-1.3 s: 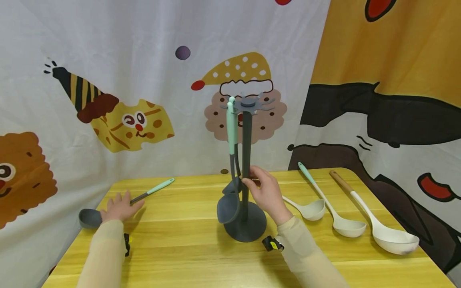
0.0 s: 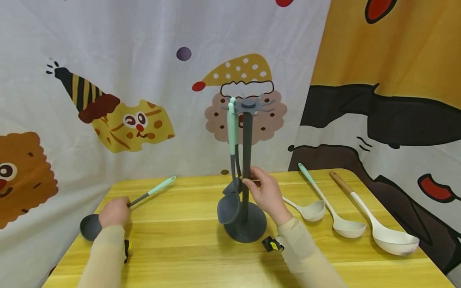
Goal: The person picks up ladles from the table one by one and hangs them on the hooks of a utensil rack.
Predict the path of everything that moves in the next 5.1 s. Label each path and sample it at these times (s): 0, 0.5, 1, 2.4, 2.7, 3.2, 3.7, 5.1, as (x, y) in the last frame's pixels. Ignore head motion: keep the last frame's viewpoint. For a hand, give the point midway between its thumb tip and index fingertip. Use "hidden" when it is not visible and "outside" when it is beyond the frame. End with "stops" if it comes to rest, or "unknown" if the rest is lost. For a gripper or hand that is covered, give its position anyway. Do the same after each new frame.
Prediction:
gray ladle with mint handle: (130, 205) (140, 190) (154, 177) (179, 167) (186, 170) (199, 173) (217, 179) (236, 179)
left hand: (129, 208) (141, 193) (152, 183) (185, 184) (193, 190) (207, 194) (223, 200) (242, 198)

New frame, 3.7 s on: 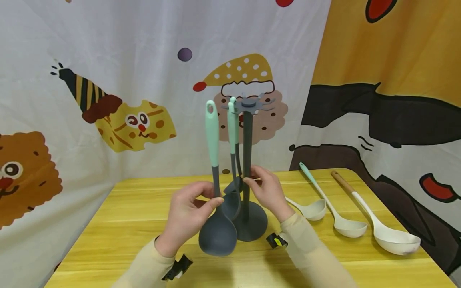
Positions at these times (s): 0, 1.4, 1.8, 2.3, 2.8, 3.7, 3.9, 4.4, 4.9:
gray ladle with mint handle: (216, 178) (236, 178) (237, 179) (237, 177) (236, 177) (238, 178) (238, 178) stops
left hand: (223, 198) (242, 197) (245, 197) (245, 195) (244, 194) (245, 195) (244, 195) (226, 186) (212, 187)

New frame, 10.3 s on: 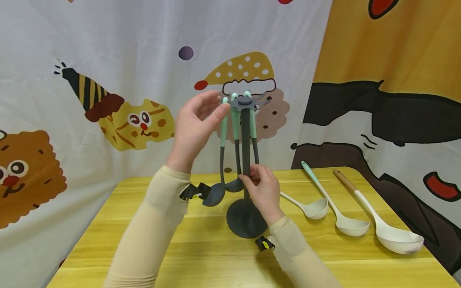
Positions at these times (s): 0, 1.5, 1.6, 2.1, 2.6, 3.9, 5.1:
white ladle with mint handle: (285, 196) (285, 196) (285, 196) (285, 196) (285, 196) (276, 189) (277, 184)
right hand: (245, 174) (260, 175) (260, 175) (268, 180) (275, 183) (279, 196) (290, 193)

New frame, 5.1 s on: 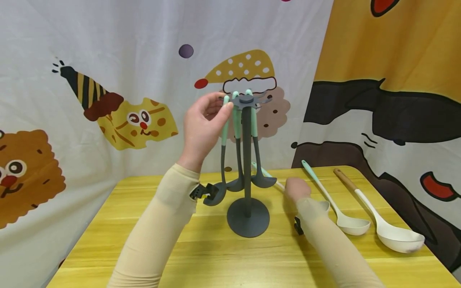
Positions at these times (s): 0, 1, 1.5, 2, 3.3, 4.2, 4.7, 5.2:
white ladle with mint handle: (279, 185) (289, 175) (291, 173) (294, 163) (292, 143) (287, 142) (282, 144) (278, 145)
right hand: (291, 192) (292, 182) (294, 177) (297, 170) (292, 154) (287, 154) (282, 157) (279, 158)

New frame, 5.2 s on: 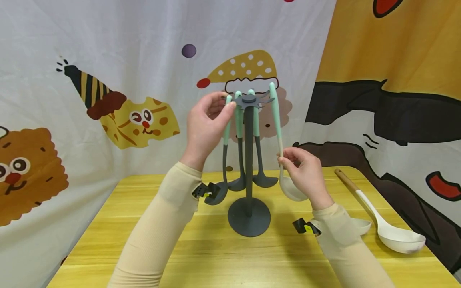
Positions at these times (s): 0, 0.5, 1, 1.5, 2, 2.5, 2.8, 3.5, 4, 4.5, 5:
white ladle with mint handle: (280, 145) (277, 147) (273, 149) (271, 150) (268, 149) stops
right hand: (281, 157) (278, 159) (274, 163) (272, 164) (271, 163) (275, 160) (280, 160) (288, 166) (294, 168) (301, 170) (308, 174)

